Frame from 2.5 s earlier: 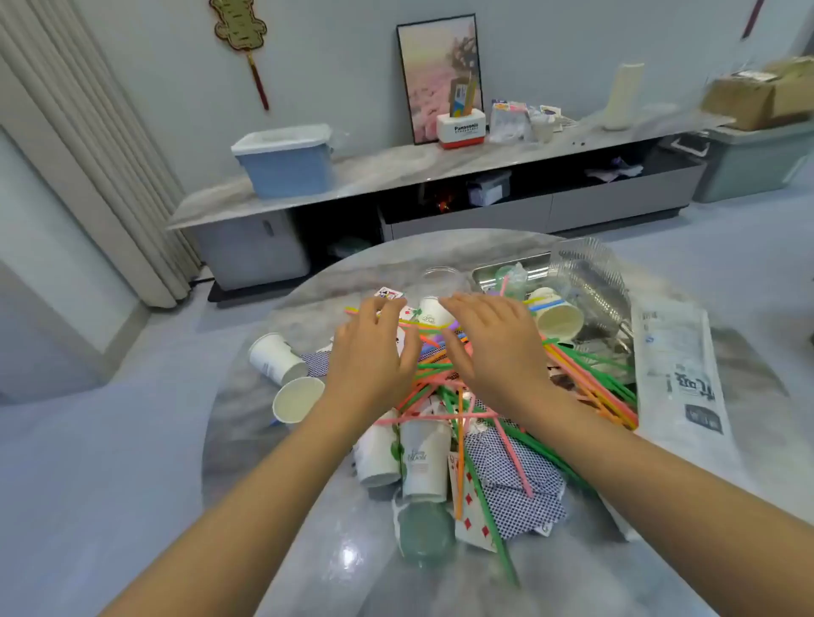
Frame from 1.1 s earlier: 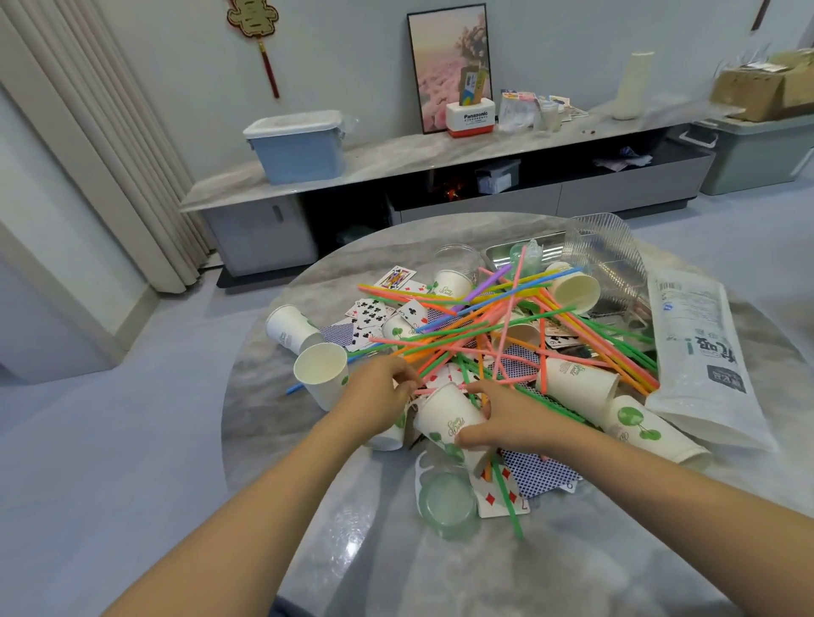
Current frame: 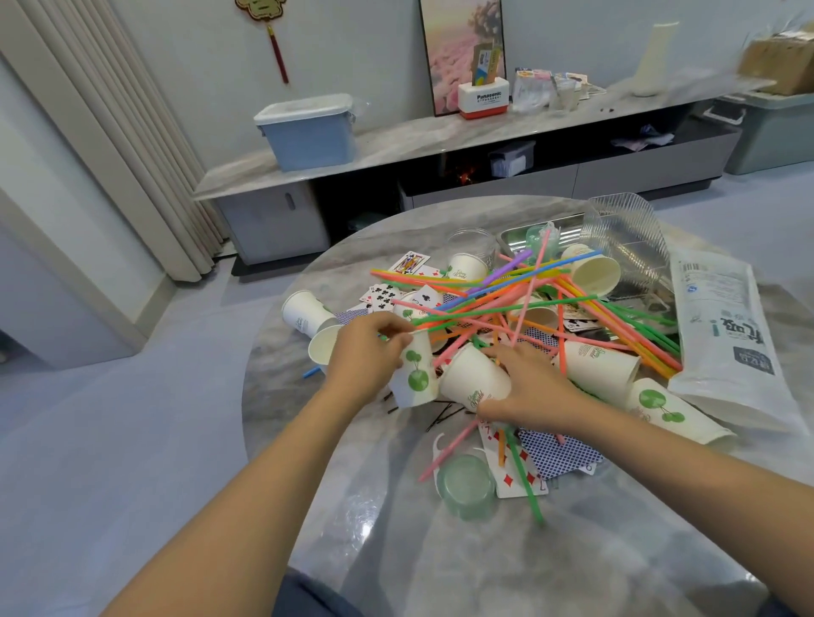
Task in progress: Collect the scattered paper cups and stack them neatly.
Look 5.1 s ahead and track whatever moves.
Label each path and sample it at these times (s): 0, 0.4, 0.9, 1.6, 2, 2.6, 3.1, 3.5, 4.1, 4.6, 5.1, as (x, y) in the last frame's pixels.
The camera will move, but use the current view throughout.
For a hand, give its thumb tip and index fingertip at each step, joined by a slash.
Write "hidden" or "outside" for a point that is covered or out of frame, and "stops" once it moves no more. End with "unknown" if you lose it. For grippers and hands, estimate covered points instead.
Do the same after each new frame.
white paper cup: (474, 379) (473, 378) (461, 382) (421, 353) (373, 317) (357, 324) (441, 331) (474, 340) (476, 326) (518, 298) (523, 298)
white paper cup: (413, 369) (441, 357) hidden hidden hidden hidden hidden hidden hidden hidden hidden
white paper cup: (326, 347) (326, 347) (333, 344) (394, 332) hidden hidden hidden hidden hidden hidden hidden
white paper cup: (308, 314) (308, 314) (308, 314) (308, 314) (312, 315) (326, 314) hidden hidden hidden hidden hidden
white paper cup: (410, 313) (410, 313) (410, 313) (410, 313) (410, 313) (410, 313) (416, 314) (421, 329) (443, 320) hidden hidden
white paper cup: (466, 271) (466, 271) (466, 271) (466, 271) (466, 271) (466, 271) (466, 271) (466, 271) (466, 271) (470, 272) (470, 250)
left hand: (403, 331)/(412, 329) (425, 347)/(436, 342) (361, 363)/(350, 350) (387, 333)/(397, 339) (299, 303)/(298, 297) (301, 295)/(305, 281) (389, 297)/(400, 294) (407, 316)/(413, 299) (430, 301)/(443, 289) (463, 263)/(466, 242) (456, 233)/(456, 240)
right hand: (472, 406)/(474, 343) (467, 402)/(469, 338) (458, 406)/(459, 342) (416, 375)/(421, 315) (375, 336)/(387, 294) (358, 344)/(374, 301) (438, 356)/(444, 307) (464, 364)/(477, 324) (466, 349)/(478, 305) (506, 316)/(525, 282) (511, 315)/(531, 284)

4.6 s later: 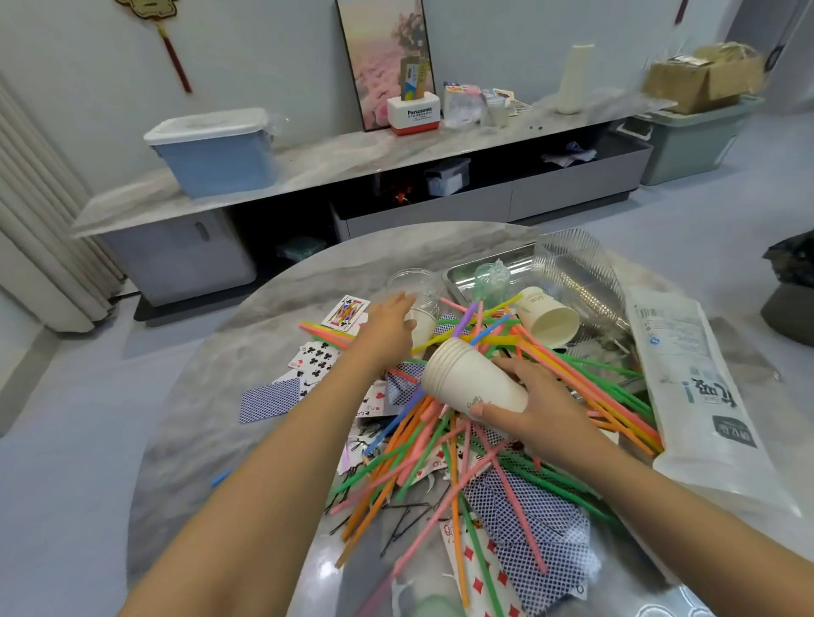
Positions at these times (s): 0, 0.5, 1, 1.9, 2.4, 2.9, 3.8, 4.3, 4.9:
white paper cup: (482, 384) (488, 385) (563, 461) (716, 488) (692, 495) (754, 459) (702, 490) (599, 449) (614, 401)
white paper cup: (420, 326) (419, 311) (512, 428) hidden hidden hidden hidden hidden hidden
white paper cup: (603, 435) (603, 435) (590, 439) (568, 447) (565, 400) hidden hidden hidden hidden
white paper cup: (658, 511) (658, 511) (658, 511) (658, 511) (658, 511) (652, 526) (544, 424) hidden hidden
left hand: (411, 320)/(412, 292) (400, 295)/(402, 301) (515, 416)/(529, 419) (601, 480)/(556, 426) (598, 397)/(565, 400) (676, 523)/(652, 459) (550, 423)/(550, 415) (496, 384)/(498, 382) (470, 348)/(472, 350)
right hand: (469, 400)/(485, 350) (475, 400)/(492, 352) (546, 494)/(547, 417) (690, 518)/(692, 450) (670, 521)/(664, 444) (720, 484)/(733, 420) (682, 529)/(653, 429) (577, 480)/(568, 405) (607, 432)/(598, 363)

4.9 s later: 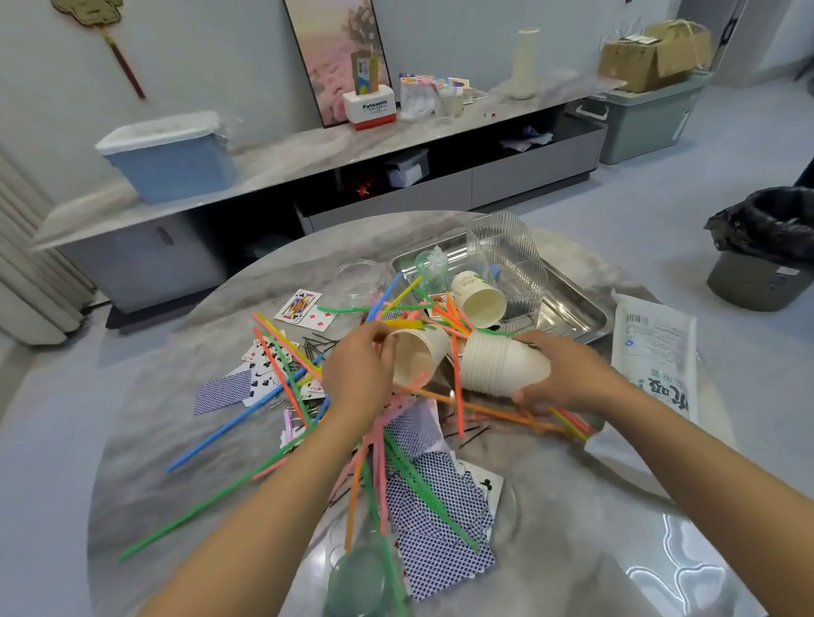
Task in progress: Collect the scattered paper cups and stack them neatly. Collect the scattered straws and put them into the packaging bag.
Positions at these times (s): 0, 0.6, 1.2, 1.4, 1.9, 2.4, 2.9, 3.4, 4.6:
white paper cup: (516, 368) (510, 376) (561, 336) (564, 335) (471, 357) (251, 359) (158, 390) (149, 419) (149, 419)
white paper cup: (417, 355) (451, 367) hidden hidden hidden hidden hidden hidden hidden
white paper cup: (478, 299) (478, 299) (482, 301) (478, 293) (421, 333) hidden hidden hidden hidden
white plastic packaging bag: (653, 379) (653, 379) (653, 379) (653, 379) hidden hidden hidden hidden (679, 398)
left hand: (389, 330)/(393, 332) (454, 340)/(468, 335) (468, 294)/(464, 286) (452, 262)/(457, 264) (429, 300)/(416, 308) (243, 359)/(229, 332) (167, 388)/(132, 361) (165, 430)/(149, 432) (606, 421)/(622, 431)
right hand: (512, 396)/(509, 335) (503, 407)/(489, 343) (552, 361)/(557, 308) (553, 360)/(559, 308) (453, 390)/(446, 323) (241, 396)/(262, 339) (159, 396)/(168, 365) (154, 431)/(179, 389) (598, 413)/(621, 384)

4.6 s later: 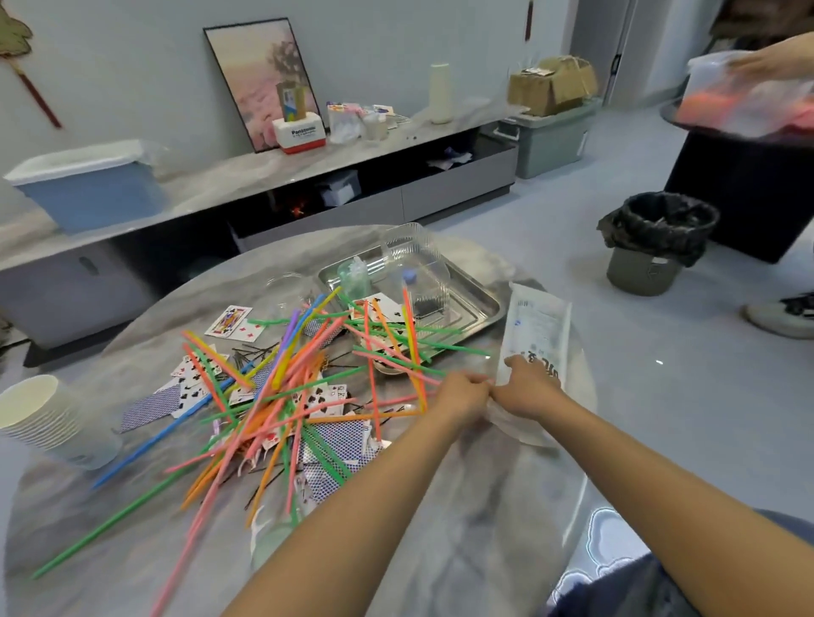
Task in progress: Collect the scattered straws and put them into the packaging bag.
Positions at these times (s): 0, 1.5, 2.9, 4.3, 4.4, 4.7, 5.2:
white plastic packaging bag: (532, 356) (175, 390) (167, 403) (139, 408) (138, 408) (142, 405) (141, 401)
bunch of colorful straws: (286, 369) (286, 369) (298, 366) (312, 364) (317, 362) (327, 349) (326, 322)
left hand: (492, 386)/(503, 392) (140, 345)/(214, 343) (188, 363)/(200, 375) (161, 364)/(169, 376) (160, 365)/(168, 378) (164, 364)/(175, 373) (163, 363)/(175, 371)
right hand: (485, 381)/(507, 357) (240, 404)/(234, 381) (311, 360)/(273, 346) (290, 372)/(288, 366) (296, 368)/(293, 363) (306, 356)/(307, 347) (307, 333)/(315, 332)

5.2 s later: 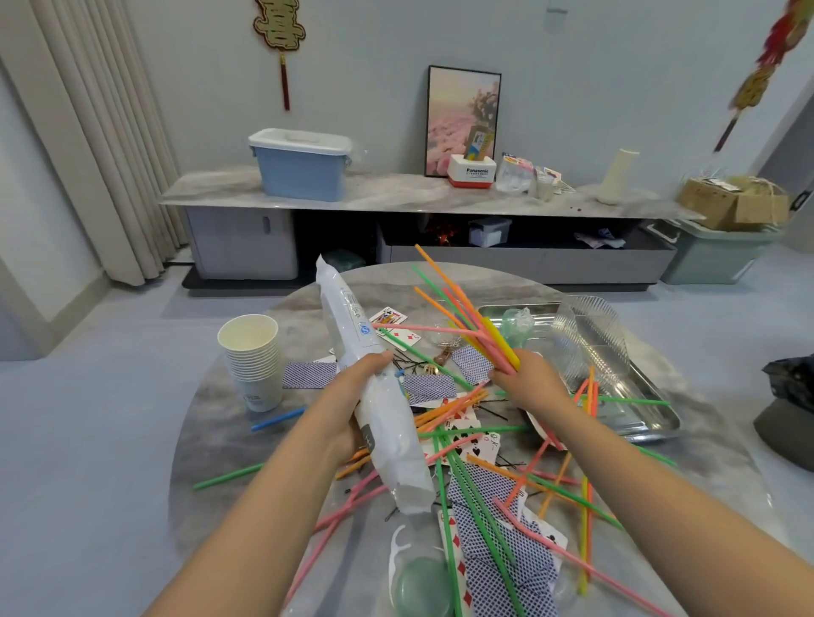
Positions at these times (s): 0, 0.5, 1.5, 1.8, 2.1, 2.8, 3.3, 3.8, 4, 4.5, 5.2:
white plastic packaging bag: (375, 384) (383, 394) (391, 391) (393, 394) (397, 400) (404, 390) (405, 374) (401, 354) (397, 355) (422, 377) (400, 371)
bunch of colorful straws: (509, 366) (548, 381) (555, 382) (551, 394) (551, 403) (555, 407) (612, 390) (635, 365) (645, 358) (666, 360) (545, 420)
left hand: (398, 355)/(401, 366) (411, 365)/(410, 377) (417, 364)/(418, 371) (418, 367)/(419, 375) (417, 366)/(419, 376) (409, 344)/(424, 364) (418, 328)/(449, 352) (419, 320)/(443, 341) (418, 322)/(439, 340) (441, 347)/(460, 368) (424, 336)/(444, 355)
right hand: (490, 371)/(497, 373) (510, 382)/(530, 387) (518, 361)/(528, 375) (516, 377)/(535, 388) (521, 372)/(537, 380) (527, 402)/(544, 417) (577, 372)/(580, 388) (591, 352)/(597, 365) (599, 340)/(602, 349) (626, 334)/(619, 342) (500, 419)/(508, 417)

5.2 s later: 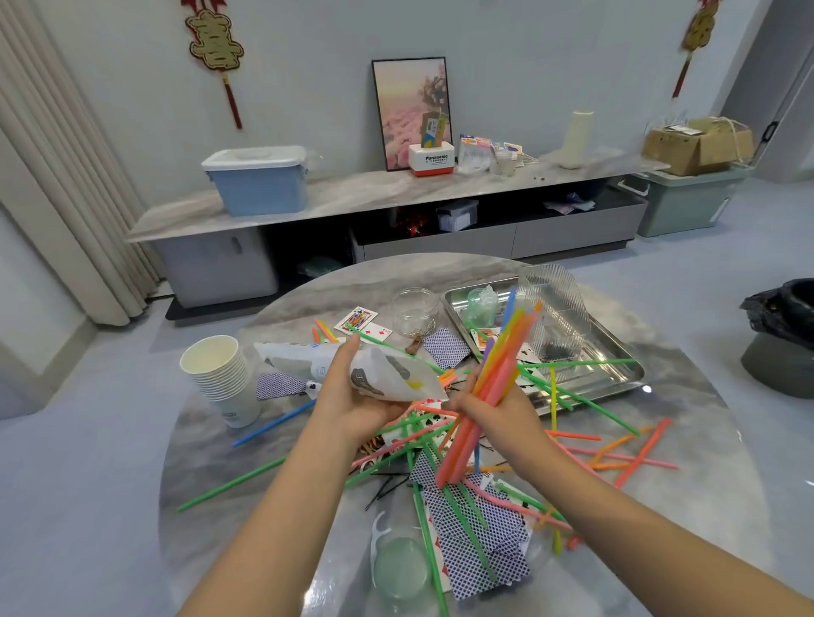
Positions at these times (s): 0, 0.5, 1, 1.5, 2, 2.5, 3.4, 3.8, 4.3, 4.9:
white plastic packaging bag: (352, 368) (359, 360) (376, 363) (369, 373) (367, 368) (371, 383) (381, 352) (377, 360) (377, 384) (345, 394)
bunch of colorful straws: (487, 391) (575, 342) (566, 352) (555, 353) (545, 361) (525, 356) (409, 358) (398, 364) (390, 390) (355, 408)
left hand: (369, 331)/(395, 345) (376, 322)/(409, 336) (402, 331)/(426, 347) (400, 343)/(422, 353) (416, 336)/(434, 354) (423, 342)/(452, 353) (412, 318)/(439, 324) (411, 321)/(440, 326) (415, 349)/(440, 364) (381, 382)/(389, 395)
right hand: (451, 397)/(457, 393) (558, 313)/(576, 318) (553, 323)/(564, 324) (546, 320)/(553, 325) (536, 330)/(543, 337) (519, 322)/(493, 334) (460, 338)/(478, 301) (464, 359)/(466, 294) (497, 489)/(491, 428) (399, 466)/(392, 391)

